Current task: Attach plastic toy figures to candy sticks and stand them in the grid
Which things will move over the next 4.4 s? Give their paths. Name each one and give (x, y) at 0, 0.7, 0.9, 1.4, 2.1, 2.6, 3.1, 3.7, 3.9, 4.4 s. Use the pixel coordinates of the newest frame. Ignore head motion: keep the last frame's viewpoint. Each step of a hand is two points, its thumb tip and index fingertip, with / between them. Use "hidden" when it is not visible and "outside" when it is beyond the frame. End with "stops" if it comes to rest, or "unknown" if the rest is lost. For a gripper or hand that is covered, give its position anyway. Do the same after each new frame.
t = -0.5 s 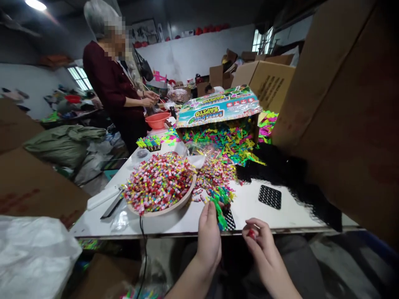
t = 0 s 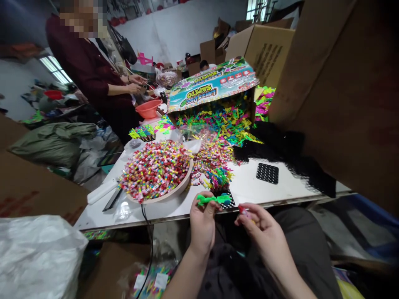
green plastic toy figure: (213, 199) (223, 203) (224, 204) (223, 204) (250, 188) (256, 182) (254, 180) (252, 177) (251, 176) (245, 174)
red-capped candy stick: (247, 215) (259, 205) (260, 207) (253, 215) (243, 200) (247, 191) (245, 187) (243, 183) (243, 182) hidden
black grid with toy candy sticks: (224, 196) (224, 196) (224, 196) (224, 196) (224, 196) (232, 189) stops
left hand: (214, 200)/(209, 196) (225, 205)/(221, 201) (226, 205)/(224, 201) (225, 205)/(222, 201) (214, 219)/(221, 206) (222, 215)/(233, 199) stops
right hand: (239, 215)/(240, 209) (249, 205)/(248, 203) (250, 208)/(249, 204) (243, 217)/(243, 213) (241, 203)/(242, 203) (246, 189)/(245, 187) unknown

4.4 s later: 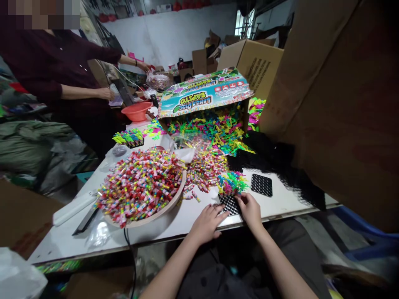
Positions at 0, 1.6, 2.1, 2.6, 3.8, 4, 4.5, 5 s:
yellow plastic toy figure: hidden hidden hidden (241, 152) (226, 259) (230, 253) (229, 250) (231, 257)
red-capped candy stick with yellow tip: hidden hidden hidden hidden (269, 247) (271, 242) (261, 235) (266, 243)
right hand: (237, 196)/(238, 196) (237, 134)/(238, 136) (227, 136)/(232, 139) (243, 141)/(245, 147) (259, 253)/(256, 239) (263, 243)/(257, 235) (253, 235)/(249, 232) (255, 245)/(253, 240)

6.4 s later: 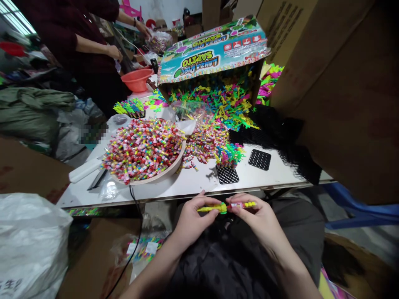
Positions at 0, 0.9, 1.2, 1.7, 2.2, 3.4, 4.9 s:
yellow plastic toy figure: (212, 208) (213, 207) (235, 177) (272, 165) (271, 156) (302, 163) (289, 163)
red-capped candy stick with yellow tip: (242, 205) (238, 210) (251, 193) (264, 186) (260, 177) (270, 172) (267, 169)
left hand: (218, 210)/(221, 205) (220, 211)/(220, 198) (210, 180)/(218, 178) (215, 201)/(228, 184) (216, 199)/(223, 179) stops
right hand: (231, 208)/(231, 203) (232, 213)/(230, 209) (250, 193)/(244, 191) (268, 183)/(260, 179) (262, 173)/(254, 172) (269, 175)/(270, 169) (263, 165)/(265, 164)

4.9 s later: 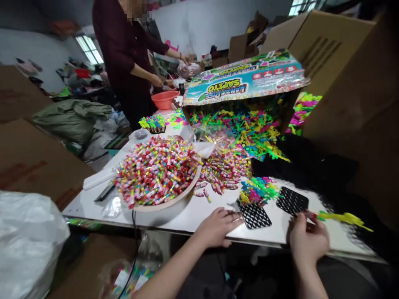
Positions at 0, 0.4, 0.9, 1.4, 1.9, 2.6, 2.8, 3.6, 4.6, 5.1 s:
yellow plastic toy figure: (344, 218) (320, 211) (278, 206) (270, 203) (274, 200) (272, 196) (269, 196) hidden hidden hidden
red-capped candy stick with yellow tip: (306, 217) (293, 209) (265, 212) hidden hidden hidden hidden hidden hidden hidden
left hand: (232, 240)/(244, 217) (232, 240)/(244, 216) (231, 239)/(245, 218) (235, 241)/(249, 218) (234, 240)/(249, 219) (235, 240)/(249, 218) (235, 239)/(249, 218) (242, 237)/(247, 216) unknown
right hand: (299, 210)/(301, 208) (291, 207)/(294, 208) (264, 210)/(266, 212) (262, 205)/(264, 206) (261, 204)/(264, 206) (260, 203)/(261, 206) (260, 203)/(261, 206) (271, 209)/(270, 202) unknown

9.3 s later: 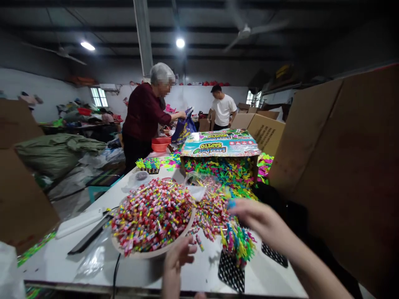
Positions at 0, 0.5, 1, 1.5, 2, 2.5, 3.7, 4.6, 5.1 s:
blue plastic toy figure: (231, 205) (203, 247) outside (168, 248) (178, 250) (196, 264) (175, 265) (183, 268) (195, 268)
red-capped multicolor candy stick: hidden hidden hidden (206, 256) (212, 260) (226, 258) (207, 252) (213, 257) (224, 256)
right hand: (235, 216)/(226, 219) (197, 267)/(194, 257) (200, 259)/(195, 256) (208, 262)/(199, 252) (205, 260)/(204, 252) (214, 261)/(215, 256) (195, 255)/(196, 252) (202, 258)/(202, 255) (216, 255)/(214, 253)

